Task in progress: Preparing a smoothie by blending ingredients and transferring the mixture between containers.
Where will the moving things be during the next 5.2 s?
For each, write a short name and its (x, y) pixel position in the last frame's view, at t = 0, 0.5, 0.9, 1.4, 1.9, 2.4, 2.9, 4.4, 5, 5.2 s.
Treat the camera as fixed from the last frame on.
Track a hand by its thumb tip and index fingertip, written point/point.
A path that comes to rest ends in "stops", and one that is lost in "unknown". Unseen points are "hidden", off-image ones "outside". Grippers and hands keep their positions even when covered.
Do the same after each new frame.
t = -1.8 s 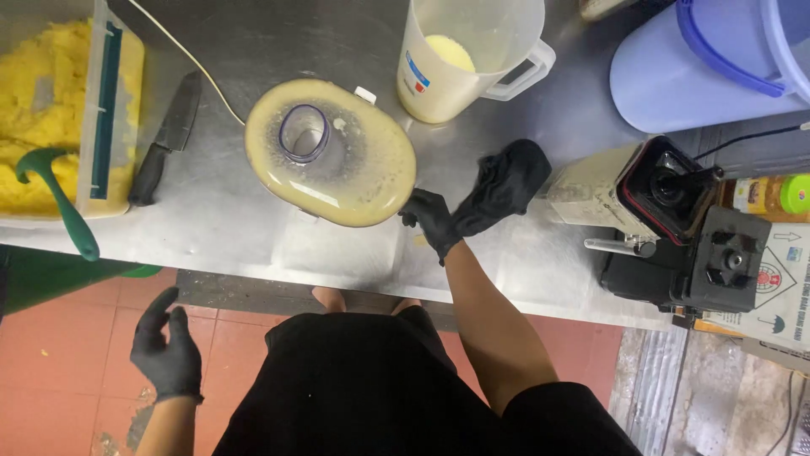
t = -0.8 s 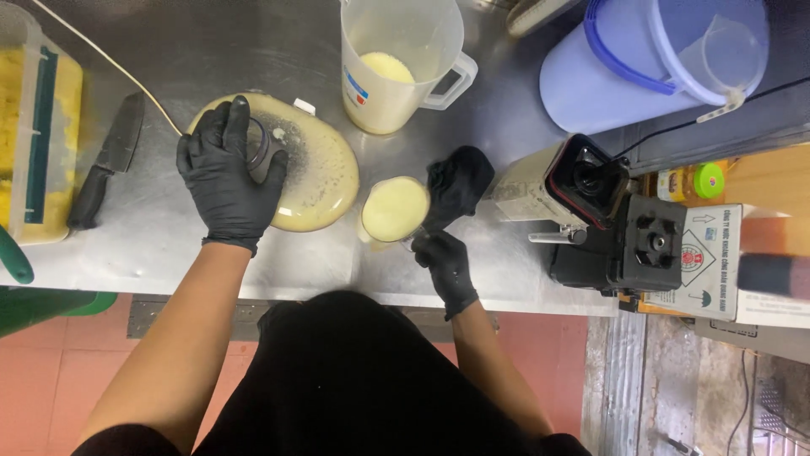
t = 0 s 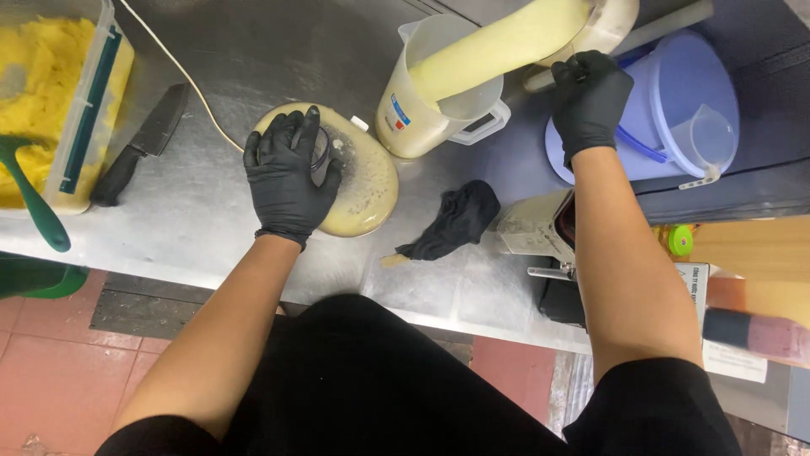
small juicer collection cup: (595, 25) (562, 22) (500, 67) (383, 251) (389, 231) (395, 212) (395, 212) hidden hidden hidden
clear blender jar: (532, 228) (532, 228) (532, 228) (532, 228) (532, 228) (549, 231) (554, 251) (35, 396) outside outside
black blender lid with tamper: (566, 222) (566, 222) (566, 222) (566, 222) (566, 222) (566, 222) (565, 226) (467, 173) stops
green plastic ladle: (28, 193) (28, 193) (28, 193) (28, 193) (28, 193) (28, 193) (28, 193) (28, 193) (8, 164) (12, 104)
left hand: (335, 166)/(311, 110) (336, 168)/(311, 112) (336, 168)/(309, 113) (241, 227)/(230, 197) (192, 242)/(197, 225) (456, 277)/(466, 260) (597, 269)/(602, 224) (134, 426)/(172, 399) outside outside/(33, 452)
right hand: (559, 66)/(572, 66) (534, 80)/(534, 70) (491, 115)/(495, 109) (411, 241)/(411, 246) (436, 255)/(432, 241) (588, 271)/(577, 266) (555, 283)/(551, 273) outside/(84, 428) (5, 215)/outside outside

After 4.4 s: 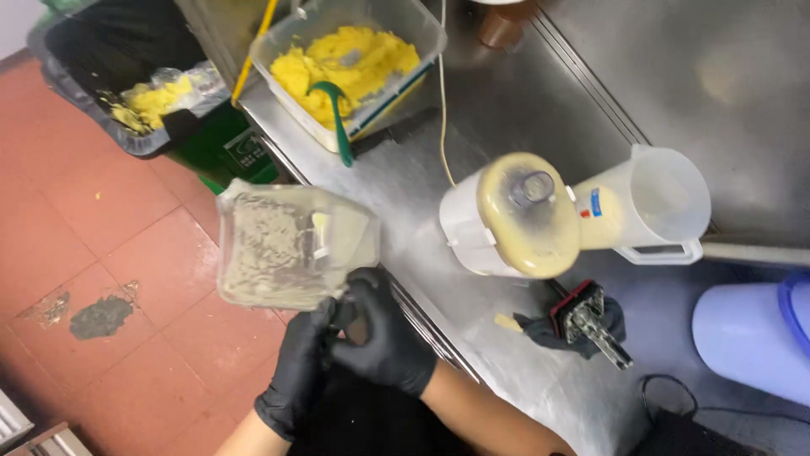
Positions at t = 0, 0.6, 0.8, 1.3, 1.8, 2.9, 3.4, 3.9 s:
clear blender jar: (294, 247) (167, 156) (201, 118) (310, 82) (350, 52) (358, 83) (344, 76) (349, 77)
green plastic ladle: (338, 120) (349, 106) (377, 78) (361, 105) (359, 117) (387, 53) (328, 104) (377, 113)
left hand: (333, 312)/(350, 313) (203, 292)/(222, 286) (224, 276)/(247, 279) (286, 253)/(303, 255) (299, 202)/(310, 214) (307, 201)/(311, 221) (303, 196)/(303, 216) (304, 199)/(304, 221)
right hand: (339, 338)/(343, 290) (343, 133)/(347, 114) (379, 82)/(381, 71) (368, 104)/(367, 94) (397, 95)/(387, 103) (388, 76)/(392, 58) (346, 95)/(342, 89) (417, 100)/(406, 100)

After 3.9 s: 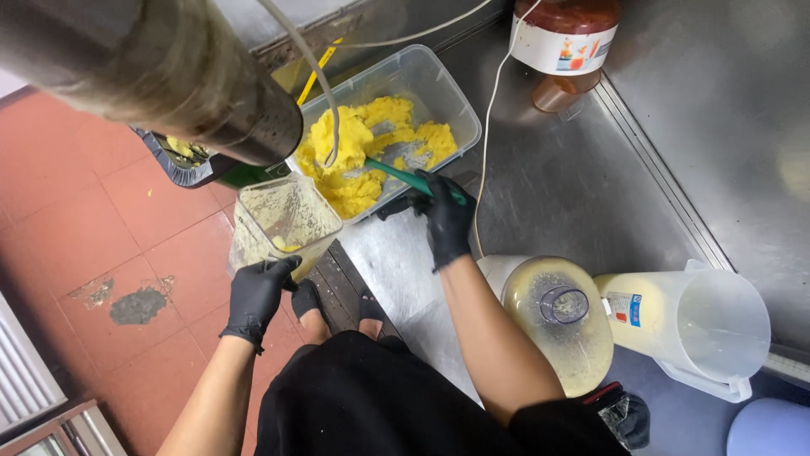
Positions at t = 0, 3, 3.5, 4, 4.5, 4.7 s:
clear blender jar: (285, 225) hidden hidden outside outside outside
right hand: (428, 178)/(417, 175) outside outside outside outside outside

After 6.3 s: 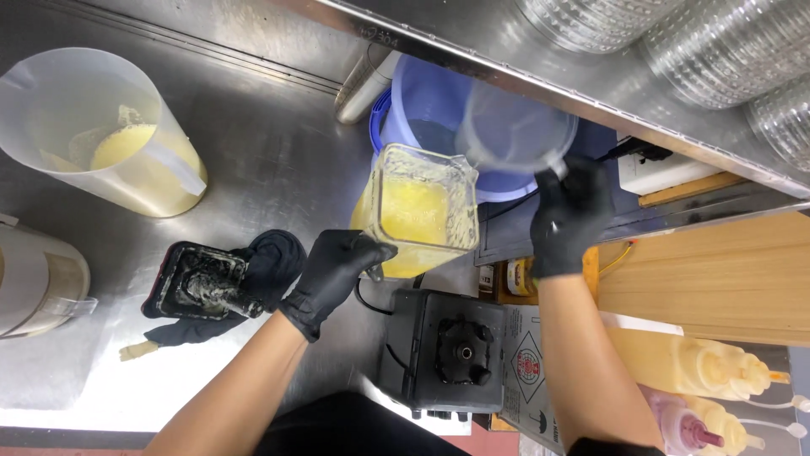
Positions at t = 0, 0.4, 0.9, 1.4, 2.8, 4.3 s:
clear blender jar: (418, 212) (331, 218) (334, 198) (418, 225) (562, 383) (527, 363)
black blender lid with tamper: (199, 282) (199, 282) (199, 282) (199, 282) (199, 282) (239, 286)
clear plastic measuring cup: (516, 127) (424, 168) (419, 133) (477, 158) (499, 156) (499, 156)
left hand: (386, 251)/(385, 263) (312, 288)/(319, 299) (309, 266)/(304, 258) (380, 260)/(384, 265) (502, 413)/(507, 402) (195, 262)/(221, 266)
right hand: (535, 167)/(557, 160) (422, 152)/(419, 152) (448, 147)/(456, 137) (520, 212)/(520, 207) (603, 390)/(581, 370) (638, 414)/(623, 360)

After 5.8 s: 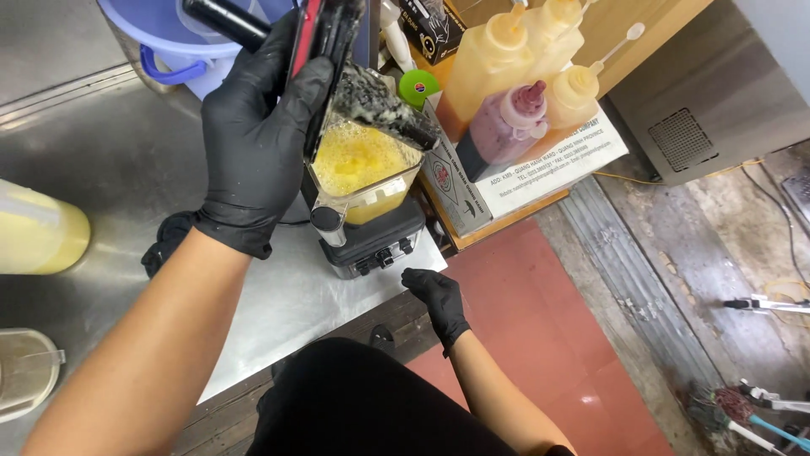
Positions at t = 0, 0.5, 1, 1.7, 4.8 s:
black cloth: (167, 244) (167, 244) (167, 244) (167, 244) (367, 303)
black blender lid with tamper: (323, 63) (467, 70) (391, 125) (257, 171) hidden
left hand: (316, 72)/(298, 24) (407, 88)/(384, 8) (390, 185)/(369, 123) (382, 223)/(361, 160) (434, 296)/(449, 279)
right hand: (423, 275)/(408, 272) (408, 280)/(399, 284) (367, 272)/(358, 281) (348, 100)/(343, 76) unknown

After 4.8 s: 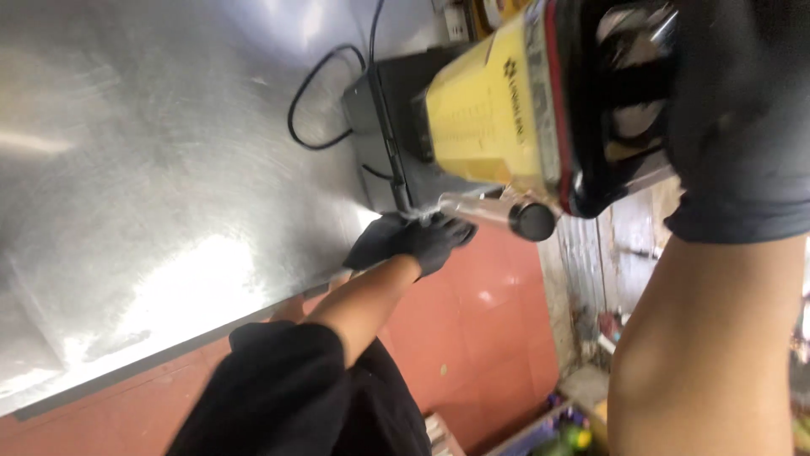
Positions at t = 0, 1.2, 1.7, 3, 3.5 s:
black cloth: (377, 243) (184, 443) stops
black blender lid with tamper: hidden (566, 162) (560, 146) (549, 144) (549, 146)
left hand: (445, 244)/(465, 229) (533, 72)/(539, 39) (511, 58)/(517, 38) (500, 61)/(505, 31) (495, 61)/(500, 32)

